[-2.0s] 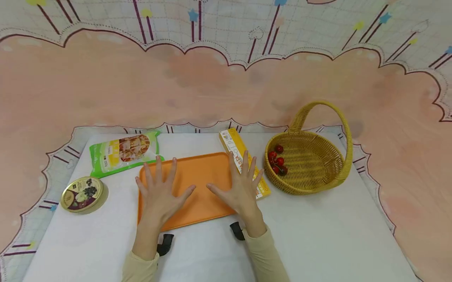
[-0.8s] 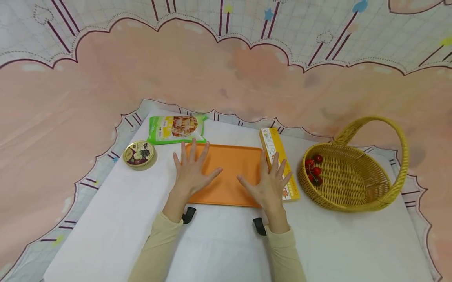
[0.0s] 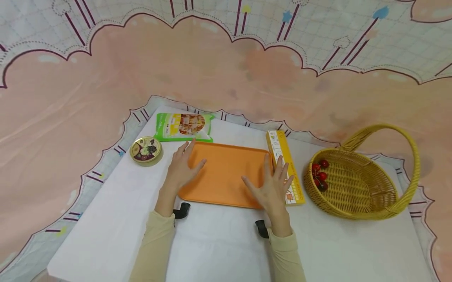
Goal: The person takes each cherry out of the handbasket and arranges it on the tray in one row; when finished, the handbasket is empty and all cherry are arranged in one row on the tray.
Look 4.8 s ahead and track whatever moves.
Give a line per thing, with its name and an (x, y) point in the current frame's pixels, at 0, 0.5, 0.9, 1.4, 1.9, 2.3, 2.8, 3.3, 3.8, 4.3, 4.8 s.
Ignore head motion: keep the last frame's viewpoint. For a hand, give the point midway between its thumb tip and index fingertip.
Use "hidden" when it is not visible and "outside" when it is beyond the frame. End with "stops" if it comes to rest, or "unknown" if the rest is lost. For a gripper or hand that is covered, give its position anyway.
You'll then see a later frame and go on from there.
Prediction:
red cherry: (323, 176) (323, 176) (323, 176) (323, 176) (323, 176) (323, 174) (322, 173) (325, 163) (283, 149) (231, 153) (208, 154)
left hand: (195, 149) (182, 151) (183, 155) (184, 157) stops
right hand: (251, 166) (256, 164) (282, 154) (318, 148) (324, 165) (320, 169) (317, 174) (321, 160) (279, 147) (227, 151) (205, 152)

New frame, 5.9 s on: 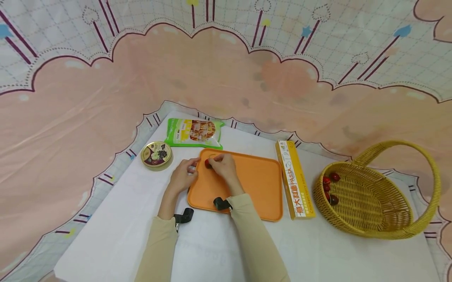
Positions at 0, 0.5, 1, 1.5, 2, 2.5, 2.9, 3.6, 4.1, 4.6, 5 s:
deep red cherry: (334, 177) (334, 177) (334, 177) (334, 177) (333, 176) (289, 165) (256, 156) (217, 161) stops
right hand: (206, 161) (230, 155) (311, 151) (332, 169) (329, 170) unknown

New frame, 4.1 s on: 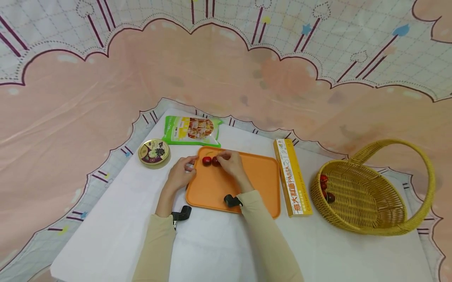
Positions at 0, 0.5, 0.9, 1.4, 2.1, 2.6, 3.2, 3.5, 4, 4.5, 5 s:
red cherry: (323, 179) (323, 179) (323, 179) (323, 179) (323, 179) (323, 179) (326, 177) (331, 167) (281, 155) (231, 163) (228, 162)
right hand: (213, 157) (216, 156) (249, 150) (312, 150) (326, 175) (318, 179) (324, 176) (326, 165) (279, 152) (227, 161) (224, 160)

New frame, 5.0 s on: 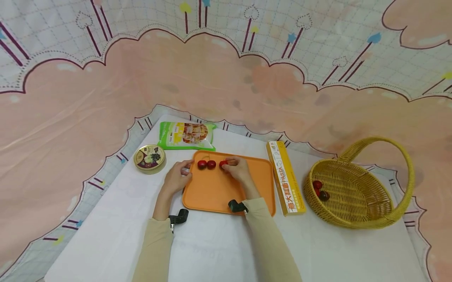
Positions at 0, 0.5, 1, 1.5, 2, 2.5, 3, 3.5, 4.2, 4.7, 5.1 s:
deep red cherry: (317, 185) (317, 185) (317, 185) (317, 185) (317, 185) (317, 185) (317, 185) (317, 185) (317, 184) (325, 174) (327, 166)
right hand: (219, 163) (218, 162) (215, 161) (209, 159) (210, 160) (218, 158) (280, 147) (318, 172) (310, 182) (316, 171) (319, 164)

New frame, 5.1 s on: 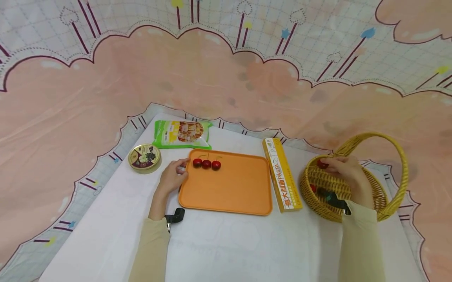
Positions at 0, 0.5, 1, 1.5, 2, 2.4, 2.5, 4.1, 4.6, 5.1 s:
deep red cherry: (322, 163) (296, 158) (251, 160) (227, 166) stops
right hand: (315, 161) (292, 155) (247, 158) (223, 163) (224, 163) (223, 164) (224, 164) (250, 158) (309, 156) unknown

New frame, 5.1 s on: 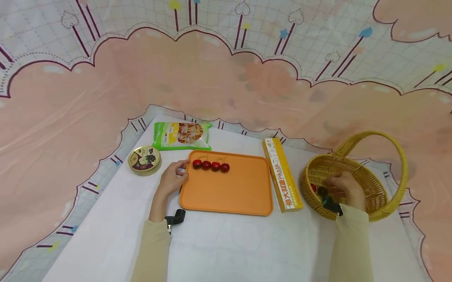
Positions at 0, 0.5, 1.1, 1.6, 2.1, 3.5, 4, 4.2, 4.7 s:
dark maroon cherry: (322, 191) (322, 190) (321, 184) (312, 163) (279, 157) (234, 169) stops

